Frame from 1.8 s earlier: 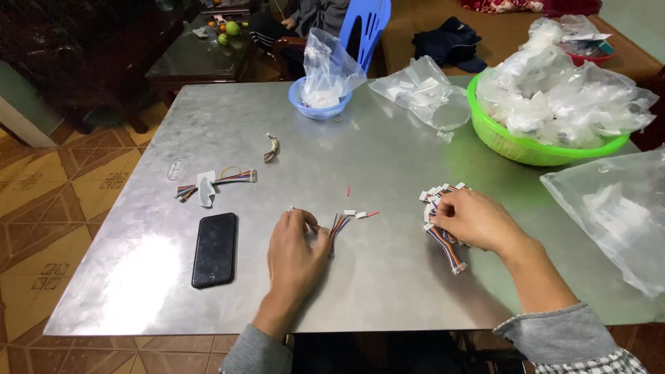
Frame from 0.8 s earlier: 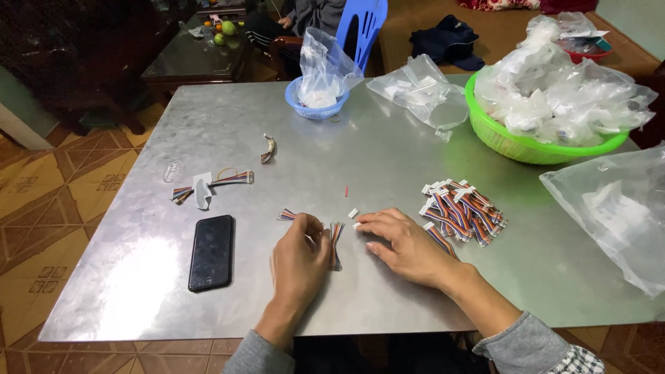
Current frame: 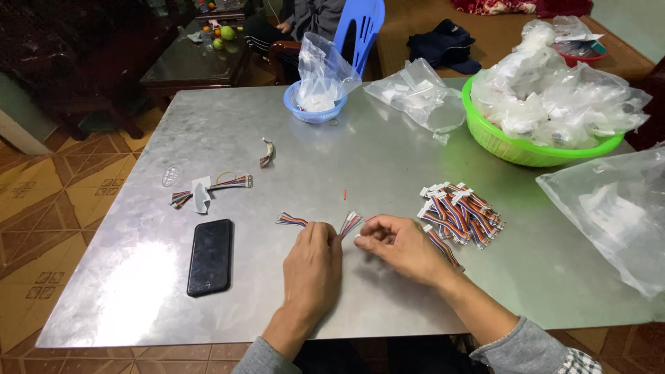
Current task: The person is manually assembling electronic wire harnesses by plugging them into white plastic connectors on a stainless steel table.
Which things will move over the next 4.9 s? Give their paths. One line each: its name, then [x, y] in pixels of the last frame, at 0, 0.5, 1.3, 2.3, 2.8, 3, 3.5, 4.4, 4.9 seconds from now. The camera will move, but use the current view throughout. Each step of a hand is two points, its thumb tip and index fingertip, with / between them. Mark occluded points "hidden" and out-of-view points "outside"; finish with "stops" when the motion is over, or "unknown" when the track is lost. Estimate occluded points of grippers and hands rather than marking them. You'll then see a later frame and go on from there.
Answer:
multicolored wire harness: [345, 230] [364, 236] [369, 229] [368, 233] [373, 240] [375, 240] [366, 229] [394, 215] [390, 224]
left hand: [334, 239]/[331, 244] [355, 246]/[359, 247] [371, 250]/[371, 252] [372, 254]/[364, 261] [379, 265]/[372, 266] [382, 265]/[371, 263] [367, 245]/[369, 250] [356, 251]/[359, 223] [358, 254]/[357, 253]
right hand: [356, 242]/[359, 240] [371, 213]/[375, 229] [363, 237]/[372, 243] [359, 236]/[370, 243] [365, 236]/[383, 240] [368, 231]/[385, 237] [373, 215]/[366, 228] [385, 212]/[385, 210] [375, 220]/[378, 224]

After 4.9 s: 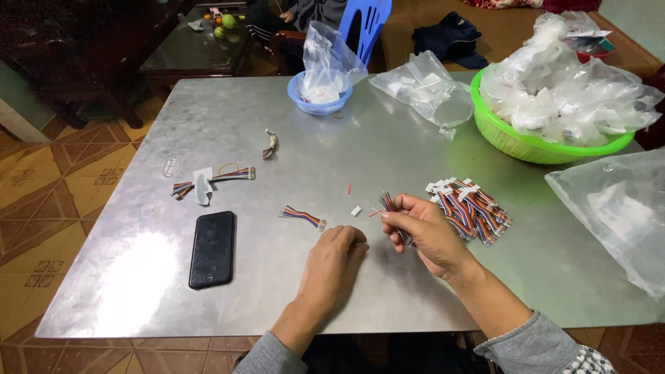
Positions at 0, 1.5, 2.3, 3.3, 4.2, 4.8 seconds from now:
multicolored wire harness: [396, 219] [382, 227] [378, 226] [381, 224] [377, 226] [376, 227]
left hand: [362, 249]/[361, 248] [354, 228]/[357, 215] [359, 235]/[357, 222] [362, 238]/[361, 218] [360, 237]/[360, 220] [359, 228]/[360, 224]
right hand: [380, 215]/[384, 219] [367, 235]/[370, 236] [368, 235]/[368, 237] [369, 233]/[376, 233] [364, 237]/[369, 236] [362, 238]/[365, 234]

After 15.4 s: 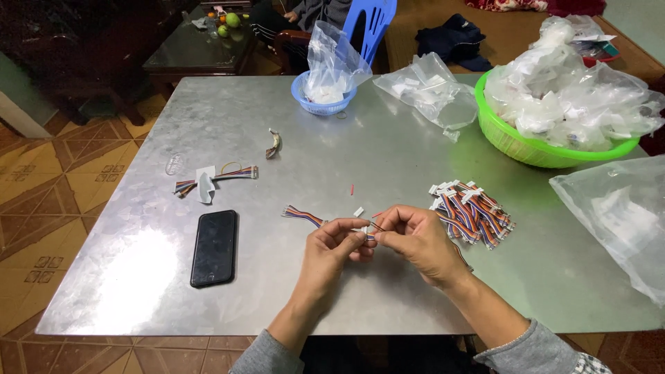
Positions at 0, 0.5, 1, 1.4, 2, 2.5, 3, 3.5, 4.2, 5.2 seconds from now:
multicolored wire harness: [379, 230] [376, 232] [376, 233] [379, 235] [378, 231] [377, 232] [374, 235] [377, 236] [379, 233] [448, 216]
multicolored wire harness: [303, 214] [303, 214] [303, 214] [303, 214] [303, 214] [303, 214] [303, 214] [303, 214] [303, 214] [323, 211]
small white plastic connector: [366, 233] [369, 234] [368, 235] [366, 235] [365, 233] [365, 234] [368, 234] [367, 235] [365, 231] [430, 210]
left hand: [363, 234]/[369, 223] [367, 232]/[369, 224] [365, 230]/[370, 231] [365, 236]/[371, 223] [365, 236]/[371, 224] [364, 236]/[372, 224] [364, 229]/[371, 229] [364, 233]/[374, 223] [363, 234]/[369, 224] [317, 231]/[317, 228]
right hand: [375, 236]/[383, 240] [370, 240]/[377, 239] [375, 233]/[378, 233] [380, 233]/[386, 235] [375, 234]/[381, 237] [375, 231]/[379, 237] [373, 233]/[376, 236] [381, 233]/[384, 237] [369, 237]/[378, 242] [453, 239]/[461, 217]

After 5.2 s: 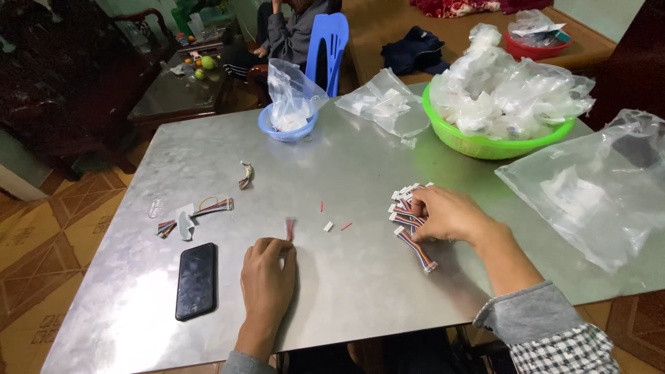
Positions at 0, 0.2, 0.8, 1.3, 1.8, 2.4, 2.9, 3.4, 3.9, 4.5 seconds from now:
multicolored wire harness: [290, 233] [281, 238] [326, 237] [331, 236] [331, 238] [328, 236] [329, 238] [329, 236] [337, 239] [342, 247]
left hand: [290, 252]/[291, 249] [287, 254]/[283, 235] [334, 254]/[312, 241] [337, 255]/[338, 257] [337, 255]/[340, 262] [337, 254]/[340, 259] [337, 255]/[340, 260] [336, 254]/[335, 261] [341, 261]/[342, 269] [346, 264]/[345, 269]
right hand: [417, 240]/[421, 219] [399, 222]/[409, 213] [329, 247]/[331, 253] [331, 247]/[337, 255] [334, 249]/[343, 253] [338, 241]/[337, 239] [337, 240]/[340, 244] [332, 245]/[339, 255] [331, 251]/[334, 254] [340, 233]/[348, 236]

